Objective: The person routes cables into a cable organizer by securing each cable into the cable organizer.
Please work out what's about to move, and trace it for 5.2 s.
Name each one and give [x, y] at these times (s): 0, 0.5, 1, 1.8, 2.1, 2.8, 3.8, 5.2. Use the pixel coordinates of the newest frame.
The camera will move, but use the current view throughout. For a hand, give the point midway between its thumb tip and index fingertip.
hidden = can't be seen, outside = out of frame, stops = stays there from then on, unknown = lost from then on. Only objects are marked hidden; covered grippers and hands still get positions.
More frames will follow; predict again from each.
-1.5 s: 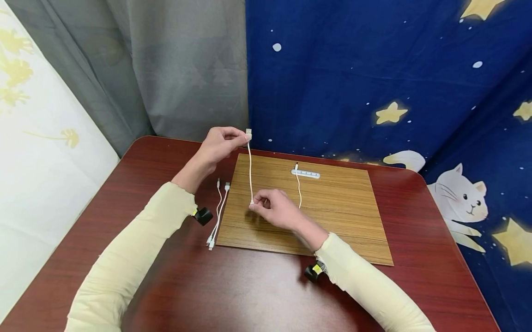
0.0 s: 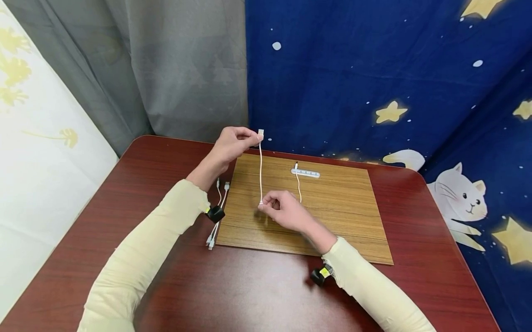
short white USB cable: [261, 170] [266, 170] [269, 171] [277, 173] [277, 173] [279, 175] [284, 175] [294, 178]
left hand: [255, 139] [261, 139] [264, 141] [271, 143] [272, 144] [273, 146] [280, 145] [291, 149]
right hand: [255, 210] [260, 211] [264, 211] [271, 213] [272, 213] [273, 213] [277, 213] [285, 215]

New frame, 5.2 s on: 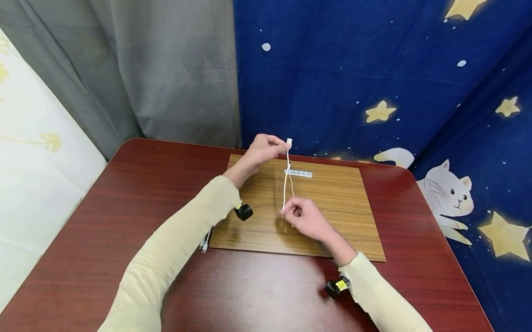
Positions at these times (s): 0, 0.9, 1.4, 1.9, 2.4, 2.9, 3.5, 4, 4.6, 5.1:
short white USB cable: [286, 178] [287, 179] [288, 180] [291, 181] [292, 182] [295, 183] [296, 185] stops
left hand: [283, 149] [284, 150] [285, 151] [288, 152] [287, 155] [288, 158] [290, 160] [291, 162] stops
right hand: [278, 215] [279, 216] [280, 217] [283, 217] [284, 218] [288, 218] [291, 217] stops

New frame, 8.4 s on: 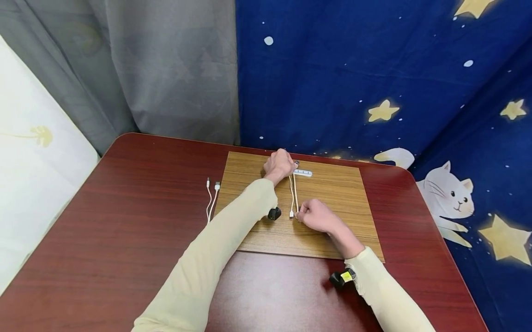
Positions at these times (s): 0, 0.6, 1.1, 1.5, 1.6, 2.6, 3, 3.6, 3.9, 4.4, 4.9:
left hand: [289, 165] [287, 165] [288, 165] [286, 165] [287, 165] [284, 164] [280, 166] [267, 173] [260, 175] [246, 173] [226, 173]
right hand: [295, 218] [299, 218] [298, 218] [296, 220] [295, 220] [291, 205] [287, 201] [283, 201] [280, 203] [279, 209] [280, 211]

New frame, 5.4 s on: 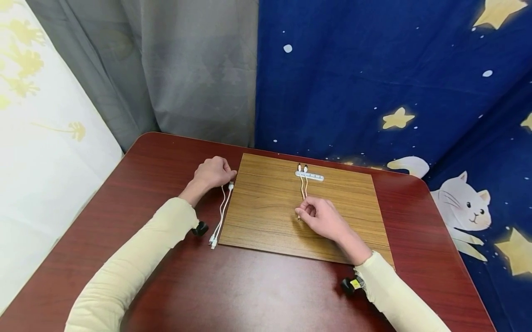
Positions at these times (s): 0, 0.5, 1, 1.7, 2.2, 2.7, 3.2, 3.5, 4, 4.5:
short white USB cable: [221, 209] [221, 209] [220, 209] [217, 204] [216, 195] [223, 178] [226, 170] [226, 167] [228, 162] [230, 161]
left hand: [227, 175] [217, 182] [214, 185] [214, 177] [218, 168] [222, 156] [223, 148] [222, 144] [223, 138] [224, 138]
right hand: [294, 213] [295, 213] [292, 214] [289, 211] [283, 208] [281, 206] [276, 203] [271, 199] [262, 195] [247, 189]

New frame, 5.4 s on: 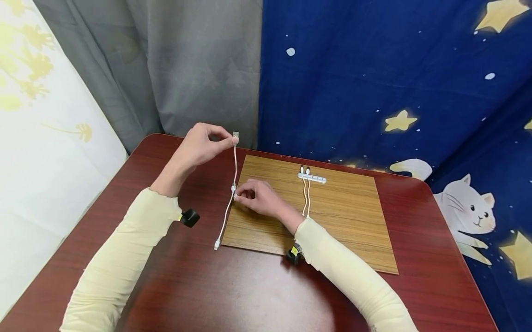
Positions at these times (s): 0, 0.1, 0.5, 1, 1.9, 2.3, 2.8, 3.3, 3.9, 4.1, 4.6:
short white USB cable: [236, 167] [237, 167] [236, 167] [238, 167] [249, 166] [255, 166] [259, 168] [267, 172] [270, 172] stops
left hand: [230, 142] [230, 141] [228, 139] [228, 138] [240, 135] [244, 136] [249, 138] [259, 142] [260, 145] [262, 145] [265, 145]
right hand: [231, 199] [231, 201] [234, 205] [236, 206] [248, 206] [253, 206] [257, 208] [262, 211] [268, 211] stops

